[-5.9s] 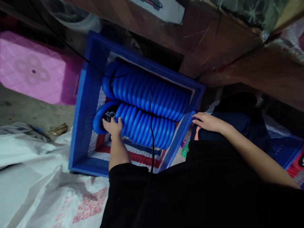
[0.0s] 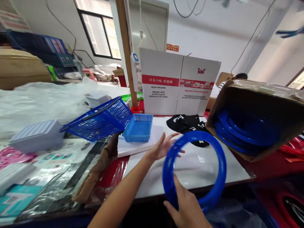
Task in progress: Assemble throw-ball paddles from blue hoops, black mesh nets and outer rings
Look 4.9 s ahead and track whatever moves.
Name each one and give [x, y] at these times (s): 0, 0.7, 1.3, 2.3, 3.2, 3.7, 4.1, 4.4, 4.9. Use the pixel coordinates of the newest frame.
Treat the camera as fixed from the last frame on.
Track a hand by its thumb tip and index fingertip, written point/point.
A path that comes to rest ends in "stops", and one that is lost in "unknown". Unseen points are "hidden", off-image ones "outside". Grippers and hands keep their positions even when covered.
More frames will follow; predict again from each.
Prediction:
blue plastic hoop: [195, 172] [183, 174] [186, 174] [184, 169] [186, 162] stops
black mesh net with Throw Ball logo: [200, 139] [196, 133] hidden [193, 145] [182, 142] [192, 150] [188, 155] [187, 147] [196, 153]
left hand: [170, 132]/[181, 135] [168, 148]/[173, 144] [171, 153]/[171, 141] [175, 149]/[177, 142] [178, 139]/[182, 145] [168, 146]/[166, 154] [185, 153]/[185, 148] [181, 150]/[175, 149] [180, 164]/[185, 160]
right hand: [166, 207]/[168, 174] [199, 130]/[198, 132] unknown

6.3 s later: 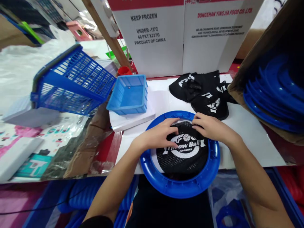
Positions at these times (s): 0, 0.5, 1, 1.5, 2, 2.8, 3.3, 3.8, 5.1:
blue plastic hoop: [180, 154] [179, 154] [178, 154] [178, 153] [180, 157] [181, 159] stops
left hand: [178, 145]/[176, 137] [178, 123]/[180, 125] [178, 157]/[174, 145] [172, 148]/[173, 141] [179, 129]/[178, 125] [182, 133]/[185, 128] [178, 126]/[177, 125] [175, 121]/[174, 124] [171, 123]/[174, 123]
right hand: [193, 126]/[192, 127] [193, 126]/[192, 128] [190, 126]/[191, 128] [190, 126]/[191, 128] [188, 127]/[187, 129] [191, 132]/[190, 135] [186, 129]/[187, 130] [178, 120]/[180, 124] [177, 120]/[183, 126]

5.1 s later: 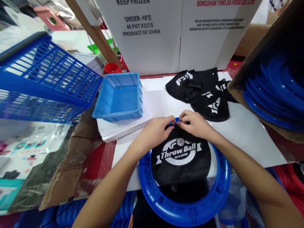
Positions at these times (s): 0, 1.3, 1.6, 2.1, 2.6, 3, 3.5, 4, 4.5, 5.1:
blue plastic hoop: [184, 170] [184, 166] [182, 161] [183, 160] [183, 162] [184, 157] [184, 155] [190, 156] [191, 157] [203, 177]
black mesh net with Throw Ball logo: [180, 154] [183, 154] [181, 152] [181, 151] [183, 158] [184, 154] [184, 153] [187, 154] [188, 155] [196, 170]
left hand: [172, 126]/[174, 126] [176, 170]/[179, 164] [183, 175]/[185, 177] [185, 175]/[189, 172] [187, 191]/[193, 192] [187, 194]/[192, 199] [185, 193]/[192, 196] [182, 196]/[189, 199] [185, 199]/[189, 203] [181, 168]/[188, 151]
right hand: [177, 123]/[185, 129] [208, 180]/[200, 175] [196, 170]/[194, 162] [194, 173]/[189, 168] [199, 184]/[195, 190] [201, 190]/[196, 197] [202, 191]/[197, 197] [201, 196]/[198, 202] [203, 196]/[196, 202] [197, 158]/[189, 154]

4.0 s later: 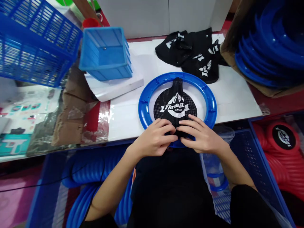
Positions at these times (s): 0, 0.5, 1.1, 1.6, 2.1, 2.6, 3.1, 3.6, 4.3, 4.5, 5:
blue plastic hoop: [178, 110] [178, 109] [188, 125] [177, 130] [174, 127] [174, 128] [174, 129] [174, 123] [167, 118] [167, 131] [166, 130]
black mesh net with Throw Ball logo: [175, 108] [176, 107] [182, 121] [176, 122] [172, 117] [173, 116] [173, 117] [173, 113] [167, 114] [166, 126] [166, 126]
left hand: [170, 138]/[176, 141] [172, 138]/[176, 142] [171, 123]/[176, 108] [171, 103]/[172, 102] [168, 92]/[169, 91] [165, 90]/[167, 92] [165, 92]/[167, 93] [165, 90]/[165, 82] [163, 98]/[168, 95] [171, 98]/[173, 97] [170, 92]/[169, 95]
right hand: [186, 137]/[183, 142] [187, 137]/[182, 142] [183, 108]/[176, 107] [176, 98]/[175, 100] [173, 90]/[171, 92] [174, 89]/[170, 93] [178, 89]/[170, 93] [186, 91]/[180, 91] [186, 98]/[188, 100] [178, 95]/[179, 96] [173, 92]/[174, 95]

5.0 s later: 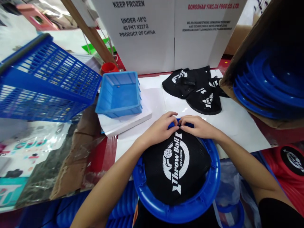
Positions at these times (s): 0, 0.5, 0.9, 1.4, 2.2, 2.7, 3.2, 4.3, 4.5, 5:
blue plastic hoop: [177, 169] [177, 168] [176, 168] [176, 168] [179, 164] [181, 160] [187, 161] stops
black mesh net with Throw Ball logo: [176, 164] [176, 162] [176, 160] [176, 160] [179, 156] [181, 155] [185, 155] [184, 152] stops
left hand: [179, 127]/[177, 128] [179, 129]/[177, 128] [177, 123]/[176, 125] [177, 123]/[176, 124] [175, 125]/[173, 125] [175, 138]/[169, 126] [173, 131]/[170, 130] [168, 122]/[167, 124] stops
right hand: [182, 127]/[182, 129] [181, 125]/[181, 127] [182, 122]/[181, 125] [182, 123]/[182, 126] [186, 121]/[186, 123] [182, 131]/[175, 126] [188, 125]/[190, 125] [187, 119]/[188, 121] stops

